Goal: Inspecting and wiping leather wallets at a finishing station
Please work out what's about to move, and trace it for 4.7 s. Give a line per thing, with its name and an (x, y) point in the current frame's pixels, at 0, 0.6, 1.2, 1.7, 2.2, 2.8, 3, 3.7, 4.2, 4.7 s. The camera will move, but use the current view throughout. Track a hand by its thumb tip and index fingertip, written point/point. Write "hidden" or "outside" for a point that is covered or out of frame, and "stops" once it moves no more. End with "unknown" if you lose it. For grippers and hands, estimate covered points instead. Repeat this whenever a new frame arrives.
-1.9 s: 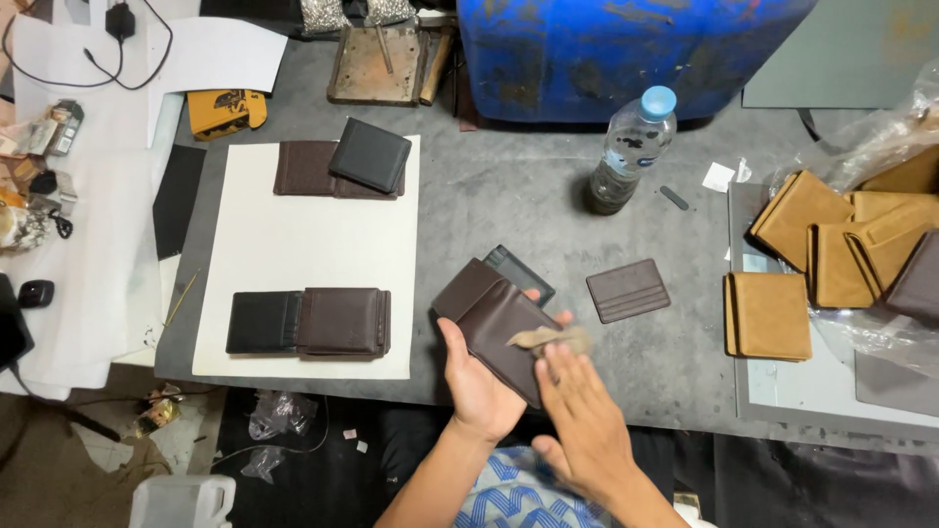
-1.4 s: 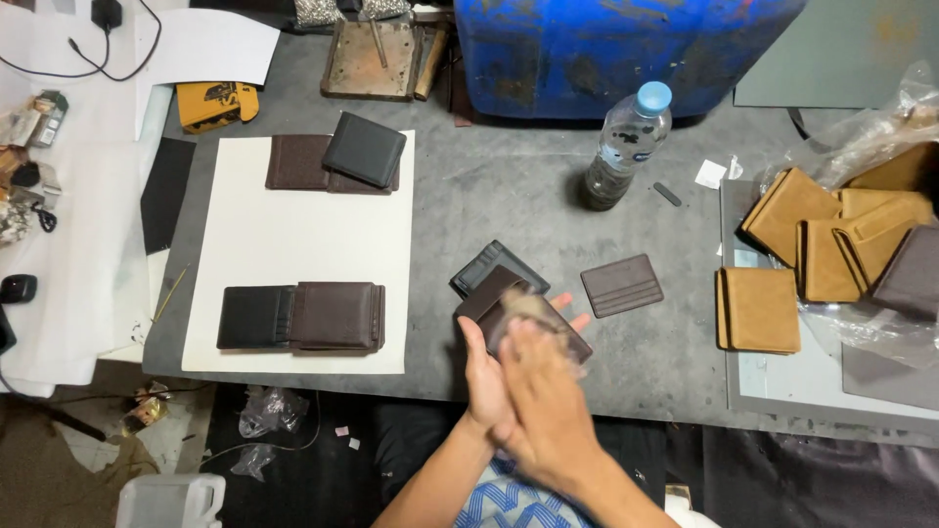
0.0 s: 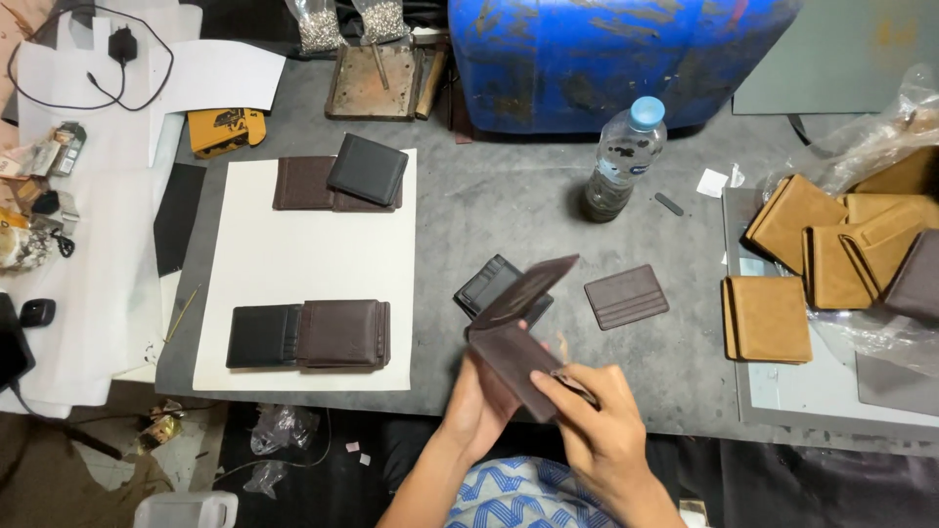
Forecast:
dark brown leather bifold wallet: (516, 334) (476, 345) (475, 331) (459, 322) (454, 324) (491, 341) (495, 338) (482, 347) (470, 336) (474, 340)
small stained beige wiping cloth: (575, 387) (588, 364) (506, 335) (494, 365) (492, 371) (500, 350) (509, 351) (513, 337) (506, 361) (530, 343)
left hand: (476, 340)/(525, 327) (419, 344)/(515, 328) (434, 335)/(527, 309) (415, 323)/(496, 301) (409, 329)/(488, 300) (445, 340)/(539, 335) (448, 342)/(544, 332) (444, 342)/(538, 315) (422, 334)/(515, 314) (425, 336)/(519, 310)
right hand: (560, 395)/(539, 376) (613, 392)/(597, 369) (487, 430)/(494, 356) (481, 475)/(479, 396) (489, 458)/(482, 394) (506, 402)/(490, 359) (498, 412)/(489, 366) (499, 405)/(498, 347) (505, 438)/(496, 391) (556, 383)/(548, 350)

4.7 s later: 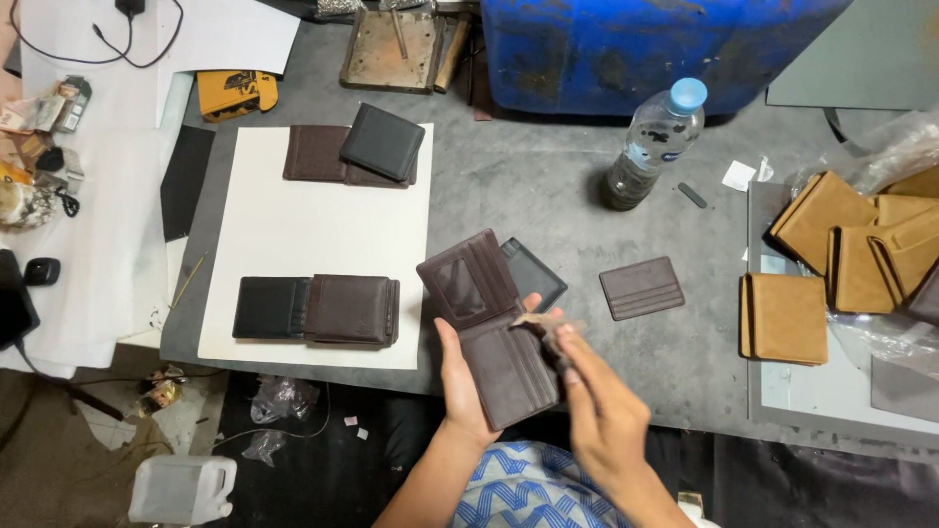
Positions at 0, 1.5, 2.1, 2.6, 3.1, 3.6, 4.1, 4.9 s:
dark brown leather bifold wallet: (489, 326) (526, 397) (527, 411) (514, 402) (500, 387) (495, 393) (504, 400) (531, 411)
small stained beige wiping cloth: (547, 331) (568, 317) (555, 326) (623, 320) (539, 364) (560, 346) (555, 328) (535, 299)
left hand: (439, 319)/(536, 298) (523, 316)/(538, 298) (520, 322)/(545, 308) (496, 316)/(521, 303) (468, 311)/(485, 303) (472, 305)/(532, 311) (475, 315)/(514, 300) (475, 330)/(543, 321)
right hand: (572, 374)/(566, 340) (572, 336)/(569, 278) (533, 407)/(521, 339) (645, 307)/(638, 292) (560, 402)/(542, 379) (571, 374)/(565, 353) (563, 359)/(559, 343) (530, 323)/(521, 313)

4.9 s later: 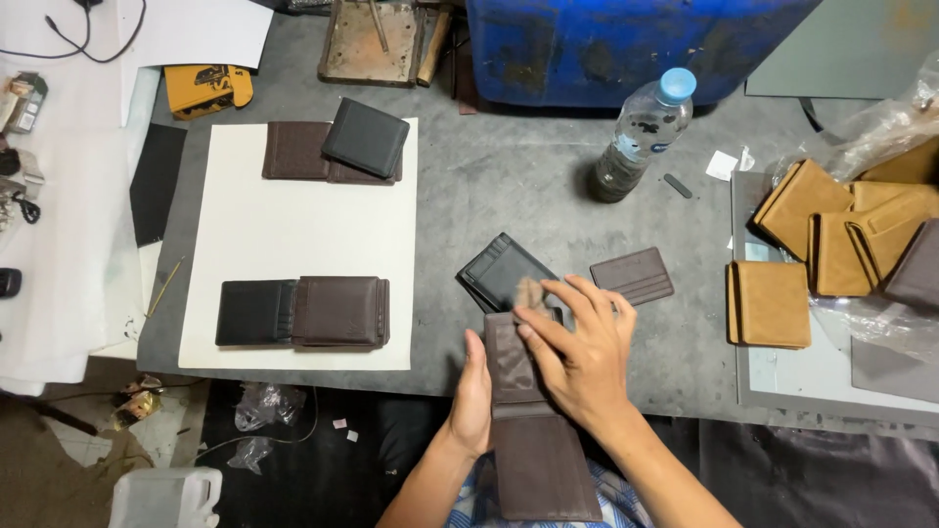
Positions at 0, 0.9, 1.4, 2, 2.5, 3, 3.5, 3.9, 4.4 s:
dark brown leather bifold wallet: (528, 411) (502, 375) (512, 384) (530, 359) (529, 358) (498, 341) (492, 295) stops
small stained beige wiping cloth: (531, 298) (521, 337) (564, 464) (576, 466) (588, 467) (585, 346) (523, 276) (519, 291) (519, 263)
left hand: (470, 331)/(537, 319) (457, 308)/(481, 280) (462, 338)/(472, 308) (528, 343)/(502, 308) (511, 348)/(510, 293) (524, 336)/(439, 281) (513, 307)/(452, 262) (496, 297)/(455, 266) (497, 296)/(454, 264)
right hand: (526, 322)/(518, 312) (540, 368)/(524, 349) (578, 364)/(536, 365) (551, 378)/(533, 352) (561, 380)/(531, 354) (590, 355)/(584, 334) (524, 288)/(520, 279) (518, 319)/(507, 309) (528, 282)/(513, 272)

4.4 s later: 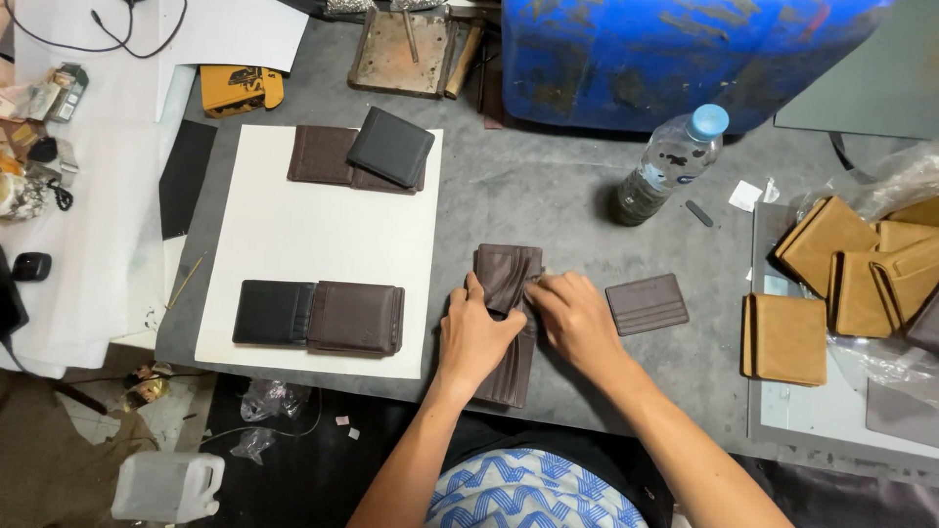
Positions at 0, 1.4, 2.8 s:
dark brown leather bifold wallet: (506, 311) (510, 291) (521, 377)
small stained beige wiping cloth: (534, 282) (547, 321) (569, 404)
left hand: (511, 314)/(469, 278) (526, 293)/(473, 254) (538, 389)/(508, 324)
right hand: (542, 301)/(528, 290) (547, 344)/(532, 338) (537, 391)/(528, 394)

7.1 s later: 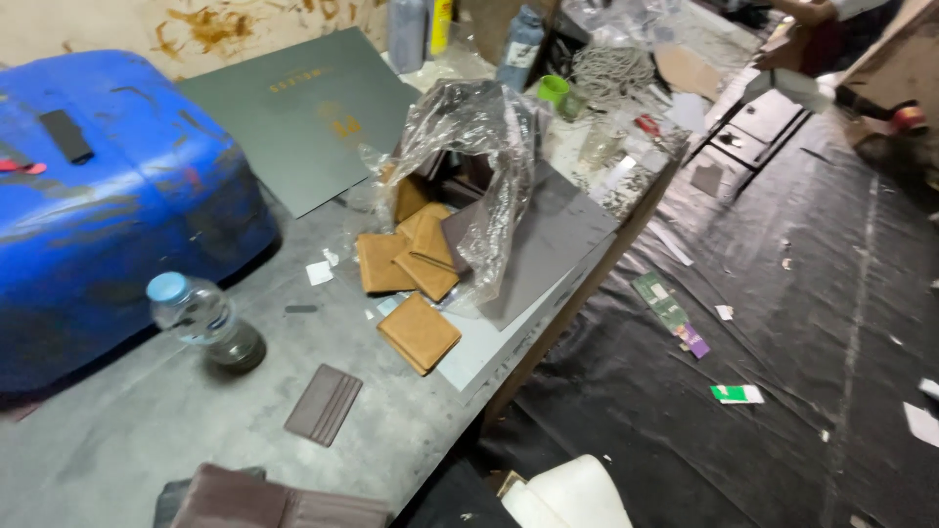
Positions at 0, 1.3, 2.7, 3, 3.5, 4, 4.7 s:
dark brown leather bifold wallet: (271, 506) outside outside outside outside outside outside
small stained beige wiping cloth: hidden outside outside (365, 527) outside outside (339, 410)
left hand: (298, 499)/(279, 487) outside/(282, 517) outside/(212, 510) outside outside outside outside
right hand: outside outside (324, 527)/(310, 525) (367, 489)/(360, 499) outside (306, 518)/outside (321, 426)/(325, 387)

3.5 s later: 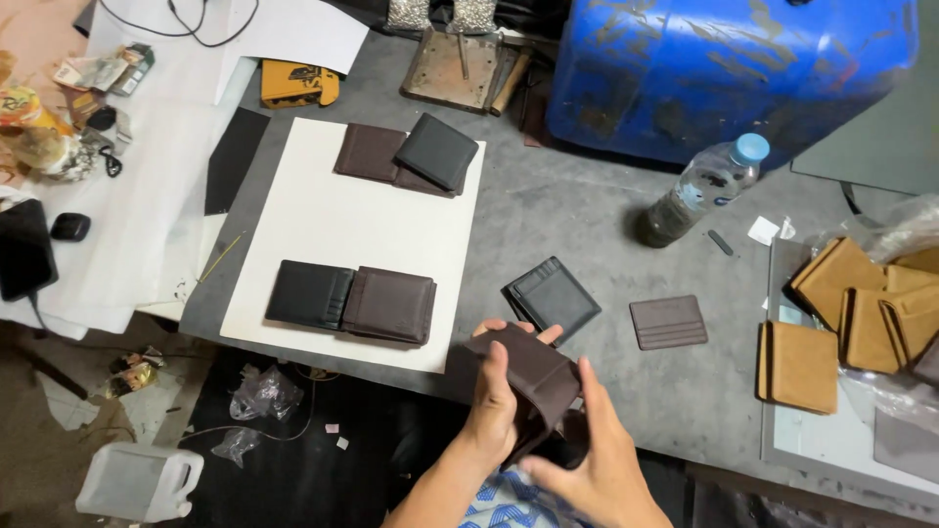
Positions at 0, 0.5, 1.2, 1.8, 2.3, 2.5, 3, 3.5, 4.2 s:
dark brown leather bifold wallet: (525, 381) (573, 369) (502, 359) (516, 323) (531, 279) stops
small stained beige wiping cloth: (631, 431) (608, 427) (692, 343) (696, 383) (636, 415) (605, 379) (561, 358) (596, 318) (539, 372)
flat brown leather card holder: (668, 321) (668, 321) (665, 320) (673, 332) (603, 369) (577, 367) (550, 356) (543, 379) (546, 367)
left hand: (492, 344)/(508, 333) (551, 382)/(558, 361) (472, 369)/(494, 309) (495, 307)/(480, 275) (543, 325)/(546, 288) (564, 338)/(600, 319) (504, 325)/(556, 310) (523, 344)/(572, 327) (504, 324)/(563, 301)
right hand: (525, 464)/(587, 360) (614, 376)/(610, 417) (673, 337)/(699, 317) (697, 340)/(705, 340) (647, 359)/(637, 363) (609, 350)/(605, 331) (526, 466)/(527, 378) (558, 396)/(568, 319) (511, 492)/(489, 401)

